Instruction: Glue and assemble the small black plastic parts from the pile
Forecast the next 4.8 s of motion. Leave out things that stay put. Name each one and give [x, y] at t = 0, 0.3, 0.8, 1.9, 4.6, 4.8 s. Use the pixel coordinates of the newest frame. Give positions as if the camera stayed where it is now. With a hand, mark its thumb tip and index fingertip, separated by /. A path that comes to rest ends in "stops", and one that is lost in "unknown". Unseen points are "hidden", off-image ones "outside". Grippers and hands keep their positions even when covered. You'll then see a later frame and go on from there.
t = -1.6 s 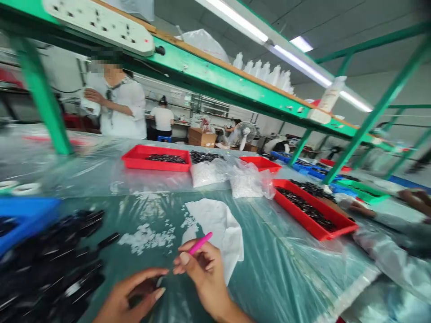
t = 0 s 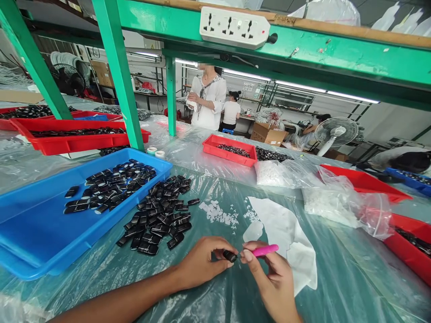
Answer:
small black plastic part: [230, 256] [229, 252] [229, 252] [223, 251] [219, 238] [221, 237]
pink-handled needle tool: [263, 251] [266, 263] [274, 262] [287, 242] stops
left hand: [233, 263]/[241, 258] [234, 260]/[240, 254] [234, 261]/[240, 253] [231, 262]/[230, 255] [228, 247]/[229, 236] [228, 244]/[229, 235]
right hand: [246, 255]/[245, 251] [248, 261]/[244, 257] [254, 260]/[251, 257] [298, 243]/[285, 229] unknown

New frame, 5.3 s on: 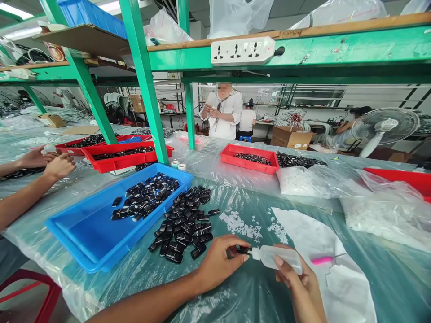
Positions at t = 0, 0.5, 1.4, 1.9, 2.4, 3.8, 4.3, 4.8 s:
small black plastic part: [242, 249] [243, 252] [272, 305] outside outside hidden hidden [243, 234]
translucent glue squeeze bottle: [277, 258] [276, 260] [297, 240] [283, 245] hidden [287, 239] [281, 238] [281, 241]
right hand: [276, 254]/[276, 249] [271, 257]/[276, 250] [295, 244]/[293, 242] [279, 252]/[282, 241] unknown

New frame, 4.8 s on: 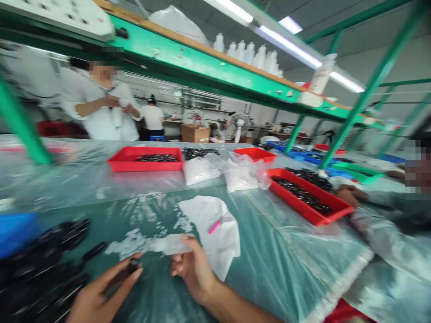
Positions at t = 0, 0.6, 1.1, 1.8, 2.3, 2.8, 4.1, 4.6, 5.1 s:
small black plastic part: [133, 265] [130, 276] [135, 277] [133, 280] [133, 281] [132, 282] [137, 295] [139, 293] [140, 293]
pink-handled needle tool: [215, 226] [215, 226] [215, 226] [215, 226] [215, 226] [215, 226] [180, 272] [166, 307] hidden
translucent glue squeeze bottle: [172, 245] [172, 257] [173, 258] [173, 259] [182, 242] [185, 245] [164, 260] stops
left hand: [137, 275]/[140, 261] [135, 279]/[144, 265] [136, 284]/[146, 264] [139, 283]/[146, 271] [138, 285]/[145, 275] [139, 284]/[144, 280] [144, 296]/[153, 286] [147, 294]/[152, 286] [147, 294]/[152, 286]
right hand: [183, 236]/[177, 246] [173, 250]/[168, 256] [168, 255]/[170, 252] [165, 263]/[171, 252] [173, 252]/[181, 234] [195, 250]/[186, 231] [179, 273]/[182, 266] [167, 305]/[158, 308] unknown

